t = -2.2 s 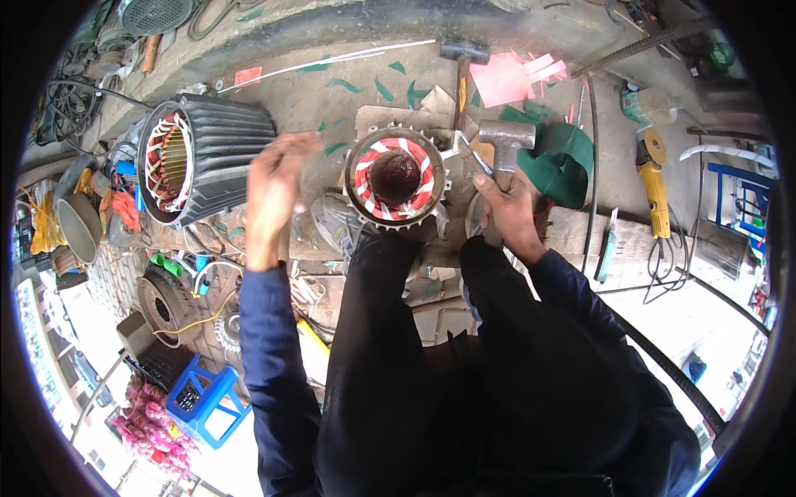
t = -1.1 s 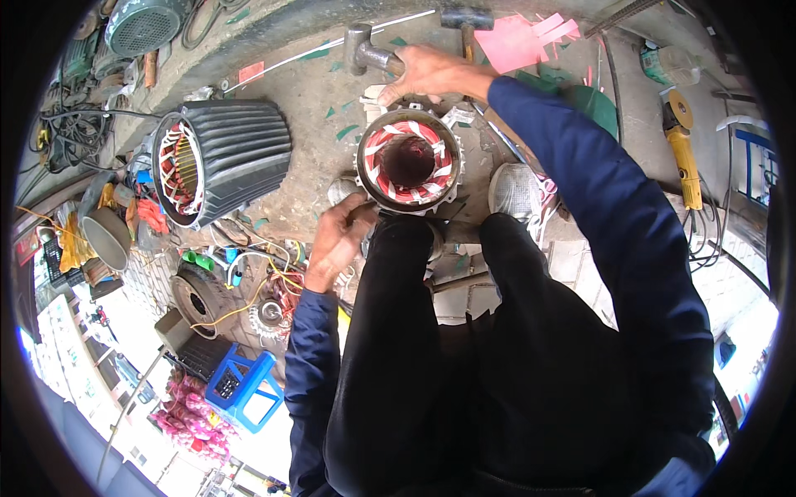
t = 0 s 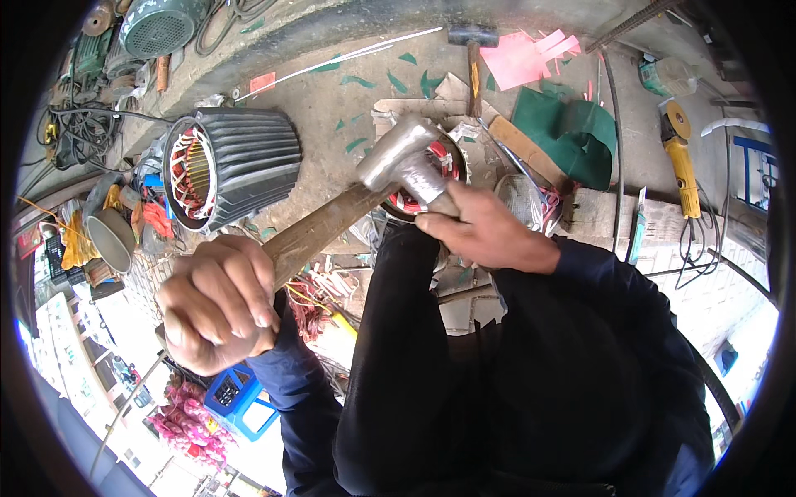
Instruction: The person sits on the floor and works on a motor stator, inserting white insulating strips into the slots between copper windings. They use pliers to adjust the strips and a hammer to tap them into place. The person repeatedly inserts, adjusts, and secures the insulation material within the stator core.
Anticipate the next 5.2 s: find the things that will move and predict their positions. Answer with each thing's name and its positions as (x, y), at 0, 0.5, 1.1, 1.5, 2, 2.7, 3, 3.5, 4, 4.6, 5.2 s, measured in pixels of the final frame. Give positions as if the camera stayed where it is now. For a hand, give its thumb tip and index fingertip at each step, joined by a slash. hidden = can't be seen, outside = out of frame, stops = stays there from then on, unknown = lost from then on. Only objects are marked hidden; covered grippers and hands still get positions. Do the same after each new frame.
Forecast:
small motor stator with red copper windings: (423, 176) (423, 176) (423, 176) (423, 176) (423, 176) (421, 170) (424, 170) (413, 187) (412, 208) (434, 232) (390, 144)
steel-headed hammer: (420, 176) (439, 172) (426, 187) (531, 102) (549, 127) (538, 122) stops
flat wooden stick: (298, 246) (302, 265) (302, 267) (255, 175) (305, 151) (338, 138) (330, 140) (324, 139) stops
left hand: (165, 329)/(215, 334) (184, 370)/(232, 363) (181, 355)/(224, 358) (149, 256)/(185, 266) (238, 184)/(256, 188) (302, 198)/(314, 189) (303, 202)/(323, 193) (366, 131)/(378, 135) (360, 185)/(366, 186) (388, 221)/(396, 220) (349, 161)/(359, 160)
right hand: (421, 223)/(443, 215) (438, 221)/(459, 222) (428, 234)/(448, 224) (522, 121)/(521, 128) (555, 145)/(567, 145) (479, 113)/(472, 127) (483, 118)/(472, 124) (474, 138)/(468, 145) (454, 176)/(451, 178) (448, 189)/(462, 186) (410, 109)/(438, 91)

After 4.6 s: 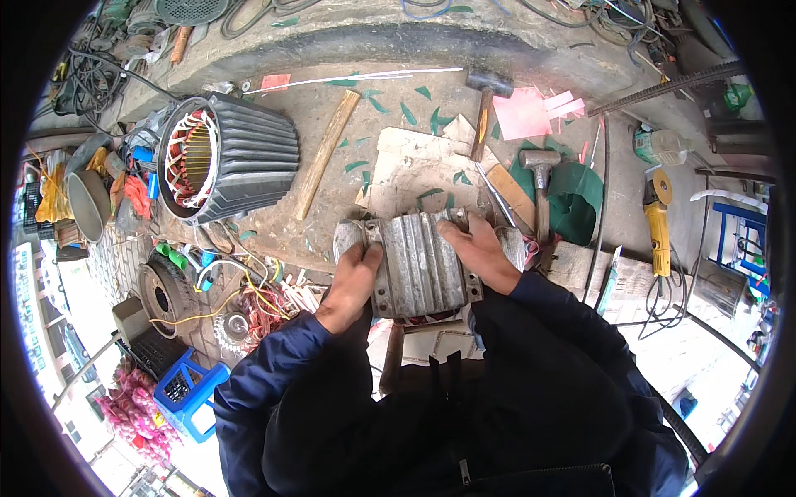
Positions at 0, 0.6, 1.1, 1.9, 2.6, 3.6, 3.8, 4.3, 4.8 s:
small motor stator with red copper windings: (420, 265) (402, 175) (411, 180) (410, 204) stops
left hand: (377, 247)/(382, 247) (355, 183)/(363, 183) (384, 242)/(381, 236) (368, 224)/(369, 206) (423, 202)/(416, 188) (204, 199)/(200, 186) (188, 197)/(191, 177) (362, 190)/(366, 178) (387, 224)/(386, 219)
right hand: (440, 225)/(452, 224) (427, 146)/(453, 133) (446, 233)/(466, 212) (425, 194)/(407, 191) (406, 189)/(410, 180) (449, 191)/(440, 178) (429, 197)/(433, 194) unknown

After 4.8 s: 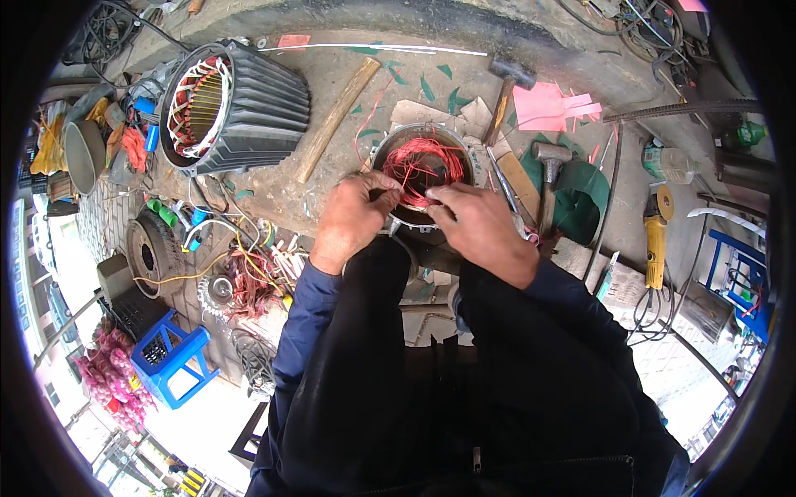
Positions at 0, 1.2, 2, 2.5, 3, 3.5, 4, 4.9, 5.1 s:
left hand: (395, 194)/(394, 189) (332, 159)/(352, 169) (375, 159)/(377, 168) (287, 179)/(299, 185) (226, 149)/(237, 152) (412, 141)/(414, 130) (396, 110)/(395, 109) (402, 106)/(404, 105) (393, 98)/(397, 98)
right hand: (435, 209)/(435, 199) (639, 249)/(633, 247) (479, 139)/(478, 134) (453, 137)/(449, 128) (438, 132)/(445, 131) (536, 44)/(521, 52) (434, 119)/(428, 113) (418, 122)/(419, 114) (426, 97)/(428, 95)

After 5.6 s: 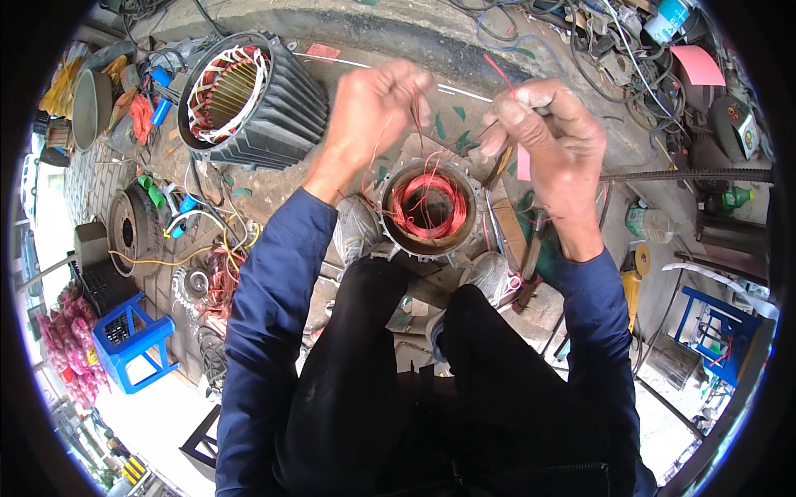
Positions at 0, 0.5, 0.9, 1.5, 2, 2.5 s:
left hand: (423, 67)/(430, 84) (400, 159)/(409, 148) (426, 158)/(424, 154) (429, 160)/(428, 155) (425, 127)/(422, 125) (334, 59)/(341, 63)
right hand: (509, 108)/(504, 109) (634, 91)/(624, 90) (507, 119)/(499, 118) (438, 163)/(435, 155) (429, 163)/(426, 152) (485, 51)/(483, 55)

